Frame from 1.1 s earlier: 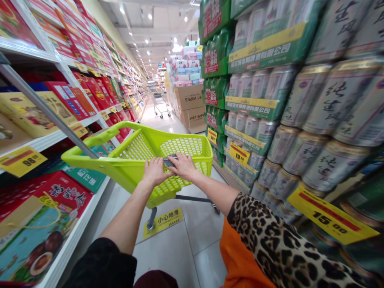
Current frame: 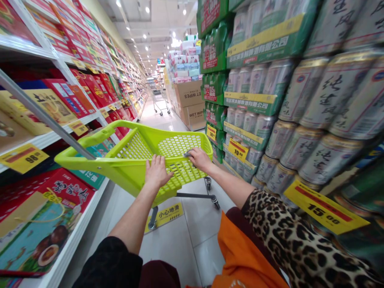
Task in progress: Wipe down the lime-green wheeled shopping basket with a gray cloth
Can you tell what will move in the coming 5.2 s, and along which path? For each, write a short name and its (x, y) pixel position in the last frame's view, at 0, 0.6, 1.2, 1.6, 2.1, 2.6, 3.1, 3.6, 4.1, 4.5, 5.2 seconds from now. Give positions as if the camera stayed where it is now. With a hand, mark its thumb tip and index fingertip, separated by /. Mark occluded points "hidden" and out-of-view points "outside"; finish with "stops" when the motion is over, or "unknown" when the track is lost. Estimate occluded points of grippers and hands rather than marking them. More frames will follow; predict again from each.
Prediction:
gray cloth: (188, 154) (180, 156) (197, 149) (194, 148) (206, 151) (188, 155) (193, 156) (197, 153) (208, 151) (182, 158) (182, 157)
left hand: (172, 171)/(164, 157) (171, 171)/(162, 157) (171, 175)/(163, 158) (172, 175)/(163, 158) (170, 176)/(164, 158) (173, 176)/(165, 159) (173, 177)/(165, 159) (173, 177)/(165, 159) (172, 178)/(165, 160) (170, 178)/(165, 160) (165, 177)/(159, 159)
right hand: (191, 157)/(189, 155) (179, 160)/(179, 157) (195, 140)/(198, 147) (192, 144)/(194, 146) (205, 155)/(205, 153) (186, 156)/(185, 148) (193, 148)/(197, 140) (197, 151)/(198, 140) (205, 154)/(204, 146) (183, 164)/(178, 153) (184, 164)/(178, 153)

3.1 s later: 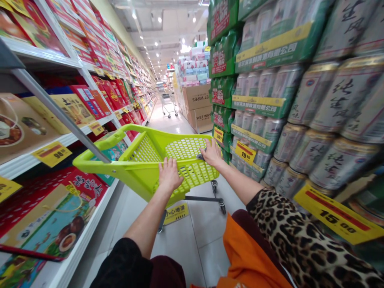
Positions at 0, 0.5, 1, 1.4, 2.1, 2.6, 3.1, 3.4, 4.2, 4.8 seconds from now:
gray cloth: (201, 156) (205, 154) (215, 151) (190, 158) (190, 157) (186, 157) (195, 155) (171, 161) (178, 161) (183, 161)
left hand: (181, 176)/(174, 158) (182, 175)/(174, 158) (181, 176)/(174, 159) (179, 176)/(174, 159) (174, 175)/(169, 158) (169, 175)/(163, 158) (162, 174)/(157, 158) (160, 175)/(156, 159) (170, 160)/(168, 148) (185, 162)/(184, 159)
right hand: (201, 148)/(205, 140) (205, 151)/(206, 141) (213, 154)/(212, 147) (191, 164)/(187, 153) (192, 164)/(187, 153) (187, 164)/(182, 153) (195, 162)/(190, 150) (175, 168)/(167, 158) (170, 167)/(165, 154) (187, 174)/(184, 159)

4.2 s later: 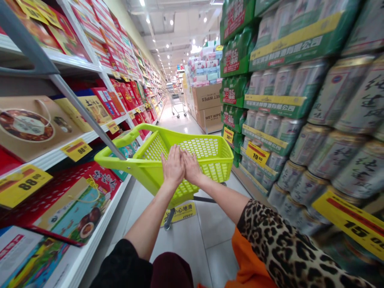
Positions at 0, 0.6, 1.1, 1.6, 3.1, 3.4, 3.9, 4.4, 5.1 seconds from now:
gray cloth: (189, 160) (193, 160) (145, 153) (153, 155) (161, 155) (192, 157) (194, 156) (210, 155) (155, 205)
left hand: (181, 158)/(180, 147) (196, 161)/(195, 159) (150, 157)/(150, 155) (160, 158)/(159, 159) (169, 159)/(169, 157) (194, 161)/(195, 157) (197, 161)/(198, 157) (209, 163)/(214, 157) (155, 200)/(157, 188)
right hand: (181, 165)/(176, 153) (197, 174)/(194, 159) (201, 172)/(196, 160) (203, 171)/(197, 160) (204, 173)/(198, 160) (208, 172)/(202, 158) (213, 171)/(208, 156) (220, 169)/(216, 153) (158, 215)/(144, 194)

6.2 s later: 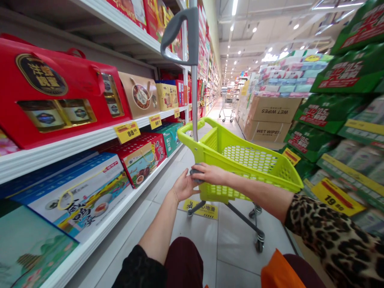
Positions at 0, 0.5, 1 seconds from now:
gray cloth: (195, 174) (196, 167) (196, 162)
left hand: (189, 168)/(200, 173) (182, 186)/(180, 180) (193, 187)/(187, 175)

